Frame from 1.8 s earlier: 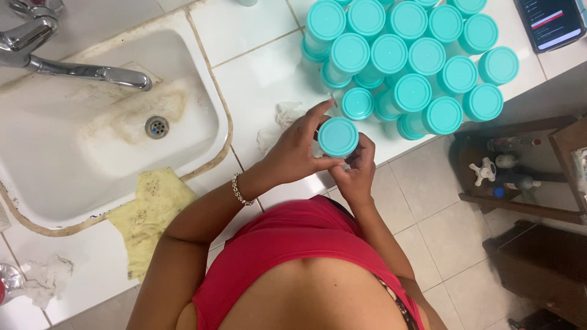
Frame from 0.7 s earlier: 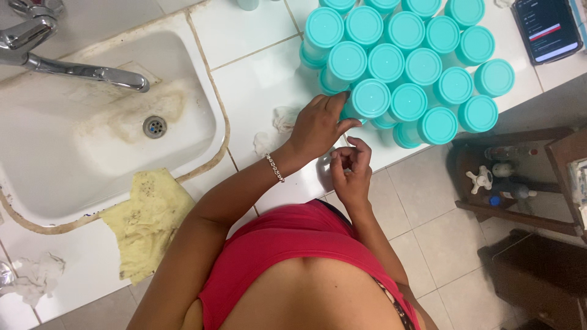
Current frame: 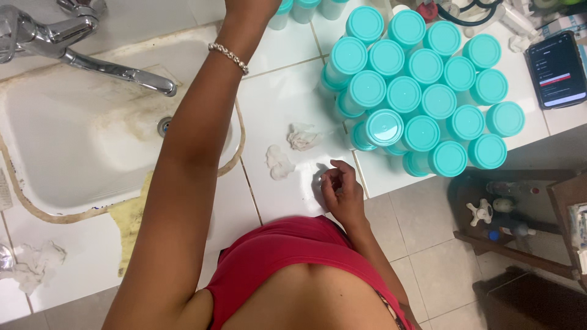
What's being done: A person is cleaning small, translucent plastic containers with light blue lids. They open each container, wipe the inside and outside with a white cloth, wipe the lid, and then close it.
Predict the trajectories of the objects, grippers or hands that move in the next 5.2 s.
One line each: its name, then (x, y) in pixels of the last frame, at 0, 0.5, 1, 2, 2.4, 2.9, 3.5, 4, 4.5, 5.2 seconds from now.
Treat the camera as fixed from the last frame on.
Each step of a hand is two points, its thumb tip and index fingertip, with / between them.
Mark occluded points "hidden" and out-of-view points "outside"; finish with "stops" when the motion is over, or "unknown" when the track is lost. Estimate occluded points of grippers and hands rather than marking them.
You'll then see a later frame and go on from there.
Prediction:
translucent plastic container: hidden (278, 19) (271, 192) (189, 124) (205, 129) (273, 122) (263, 162) (249, 138) (260, 156) (264, 155)
light blue lid: hidden (274, 6) (257, 189) (119, 144) (132, 139) (245, 177) (254, 196) stops
right hand: (327, 178)/(334, 163) (322, 174)/(323, 161) (290, 161)/(262, 183) (233, 117)/(190, 127) (231, 140)/(202, 131) (270, 142)/(296, 121) (250, 182)/(270, 141) (280, 172)/(277, 165) (262, 188)/(268, 179) (272, 173)/(282, 172)

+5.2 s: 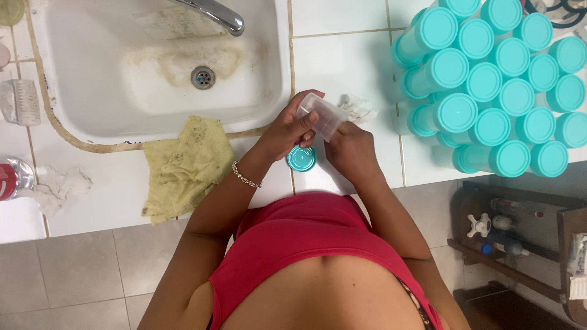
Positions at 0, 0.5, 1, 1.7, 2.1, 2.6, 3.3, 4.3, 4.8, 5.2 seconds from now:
translucent plastic container: (322, 116) (333, 107) (337, 105) (297, 95) (302, 114) (325, 124) (317, 99) stops
light blue lid: (301, 158) (301, 158) (301, 158) (301, 158) (301, 158) (301, 158) (301, 158) (332, 91) (321, 92) (313, 89)
small crumpled white cloth: (324, 119) (327, 113) (331, 102) (351, 107) (313, 107) (326, 131) (366, 112) (326, 118) (326, 91) (309, 101)
left hand: (318, 115)/(322, 93) (315, 112)/(320, 88) (279, 84)/(310, 92) (290, 87)/(293, 71) (299, 91)/(306, 97) (324, 129)/(315, 103) (317, 130)/(293, 96) (333, 117)/(337, 63) (317, 83)/(340, 70) (301, 70)/(333, 72)
right hand: (320, 138)/(330, 139) (329, 131)/(321, 110) (331, 127)/(326, 116) (362, 110)/(358, 109) (322, 121)/(311, 112) (324, 125)/(321, 130) (376, 103)/(367, 100) (327, 110)/(334, 104) (327, 94)/(340, 88) (316, 104)/(317, 98)

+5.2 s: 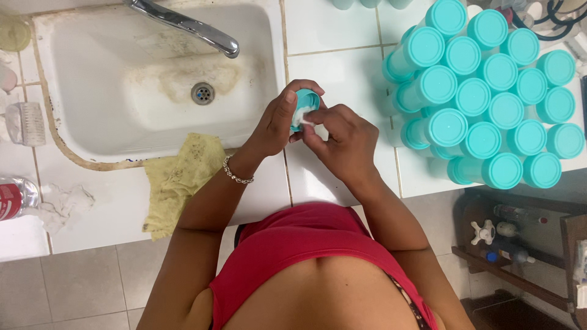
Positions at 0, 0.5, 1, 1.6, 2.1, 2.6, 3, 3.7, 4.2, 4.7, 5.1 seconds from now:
translucent plastic container: (310, 117) (310, 117) (324, 124) (339, 132) (342, 141) (368, 176) (423, 176) (427, 166) stops
light blue lid: (305, 108) (298, 105) (318, 116) (321, 114) (333, 133) (372, 171) (427, 173) (429, 166) stops
translucent plastic container: hidden hidden hidden hidden hidden hidden hidden hidden (369, 93) (335, 201) (292, 137)
light blue lid: hidden hidden hidden hidden hidden hidden hidden hidden (368, 81) (329, 193) (240, 148)
small crumpled white cloth: (304, 116) (341, 120) (319, 160) stops
left hand: (293, 91)/(324, 91) (315, 117)/(315, 76) (330, 134)/(325, 98) (333, 118)/(334, 102) (349, 148)/(341, 114) (376, 198)/(388, 154) (389, 130)/(398, 87) unknown
right hand: (309, 121)/(310, 116) (339, 124)/(345, 120) (327, 164)/(328, 154) (330, 148)/(354, 120) (357, 137)/(335, 154) (346, 185)/(371, 161) (403, 177)/(431, 176) (386, 189)/(402, 206) (393, 177)/(364, 170) (349, 169)/(317, 179) (292, 155)/(312, 131)

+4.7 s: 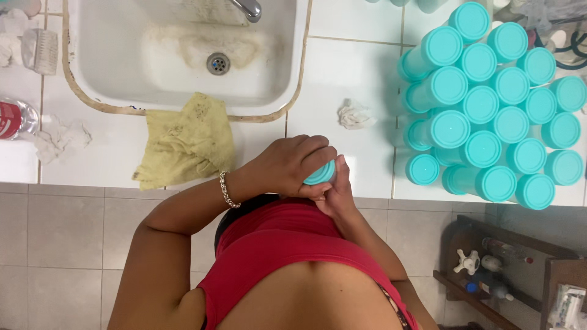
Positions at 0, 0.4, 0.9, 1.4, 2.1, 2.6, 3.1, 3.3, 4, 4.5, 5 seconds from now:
translucent plastic container: (323, 181) (292, 108) (239, 60) (261, 73) (350, 120) (309, 95) (304, 103) (301, 112) (302, 106) (304, 121) (306, 121)
light blue lid: (318, 171) (237, 114) (140, 151) (184, 106) (285, 143) stops
small crumpled white cloth: (317, 147) (317, 147) (317, 147) (317, 147) (317, 147) (321, 150) (342, 116) (316, 119) (323, 121) (326, 134) (314, 129)
stained yellow cloth: (187, 142) (187, 142) (109, 146) (87, 144) stops
left hand: (331, 189)/(336, 152) (245, 118)/(239, 101) (148, 151)/(128, 134) (191, 106)/(185, 90) (306, 152)/(311, 109) (297, 84)/(307, 80) (288, 87)/(305, 92) (284, 93)/(304, 100) (293, 88)/(302, 93) (303, 122)/(301, 103) (304, 113)/(308, 108)
right hand: (343, 155)/(310, 159) (289, 126)/(313, 106) (263, 78)/(234, 62) (272, 89)/(256, 72) (318, 132)/(360, 111) (325, 163)/(324, 153) (346, 124)/(349, 117) (323, 127)/(321, 120) (319, 126)/(326, 119) (317, 129)/(314, 129) (310, 137)/(310, 134)

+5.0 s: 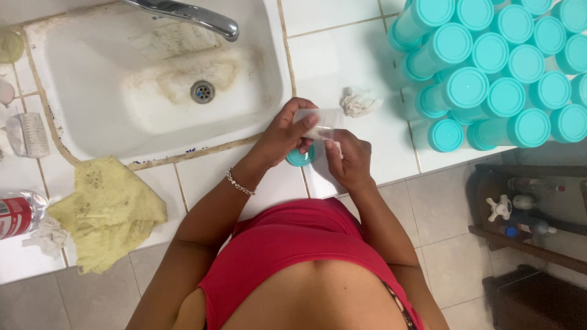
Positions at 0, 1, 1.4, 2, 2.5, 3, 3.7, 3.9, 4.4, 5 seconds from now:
translucent plastic container: (317, 124) (320, 128) (320, 129) (298, 105) (310, 124) (316, 125) (309, 102) (319, 102) stops
light blue lid: (300, 153) (300, 153) (300, 153) (300, 153) (300, 153) (300, 153) (300, 153) (300, 153) (301, 143) (267, 99)
small crumpled white cloth: (323, 128) (318, 123) (327, 128) (348, 118) (331, 118) (320, 127) (338, 140) (339, 141) (355, 130) (261, 101)
left hand: (314, 117)/(315, 110) (322, 139)/(322, 102) (317, 137)/(319, 106) (293, 111)/(291, 83) (309, 114)/(309, 102) (311, 124)/(309, 102) (316, 121)/(299, 91) (320, 129)/(301, 97) (303, 157)/(312, 127) (249, 76)/(286, 84)
right hand: (328, 139)/(326, 136) (319, 162)/(318, 157) (314, 166)/(308, 132) (357, 129)/(355, 117) (332, 126)/(328, 123) (330, 125)/(331, 123) (345, 142)/(344, 132) (346, 147)/(343, 138) (361, 135)/(367, 124) (269, 112)/(261, 112)

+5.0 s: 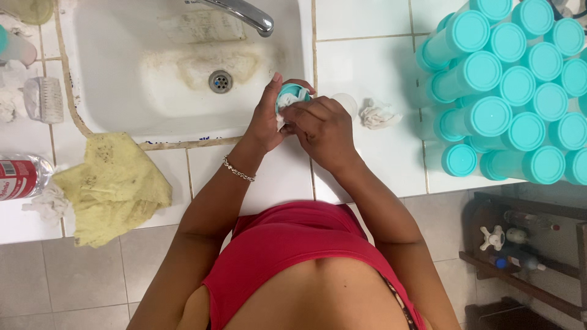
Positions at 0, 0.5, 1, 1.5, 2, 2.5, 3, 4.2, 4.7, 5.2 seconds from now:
translucent plastic container: (342, 107) (342, 107) (342, 107) (346, 111) (350, 122) (364, 143) (445, 175) (484, 159) stops
light blue lid: (291, 99) (301, 110) (336, 108) (340, 100) (335, 102) (354, 131) (450, 168) (500, 159) stops
translucent container with light blue lid: hidden hidden hidden hidden hidden hidden hidden outside (388, 39) (301, 57)
small crumpled white cloth: (290, 101) (302, 102) (334, 161) stops
left hand: (277, 74)/(312, 87) (287, 87)/(318, 91) (352, 127)/(345, 78) (353, 110)/(350, 81) (349, 97)/(348, 102) (365, 151)/(371, 109) (385, 181)/(404, 137) outside (391, 34)/(399, 6) (288, 28)/(287, 38)
right hand: (292, 113)/(285, 111) (302, 107)/(303, 106) (338, 163)/(336, 155) (348, 144)/(369, 118) (344, 139)/(345, 125) (372, 149)/(362, 135) (413, 169)/(462, 169) (381, 163)/(391, 158) (383, 98)/(405, 71) (305, 74)/(309, 45)

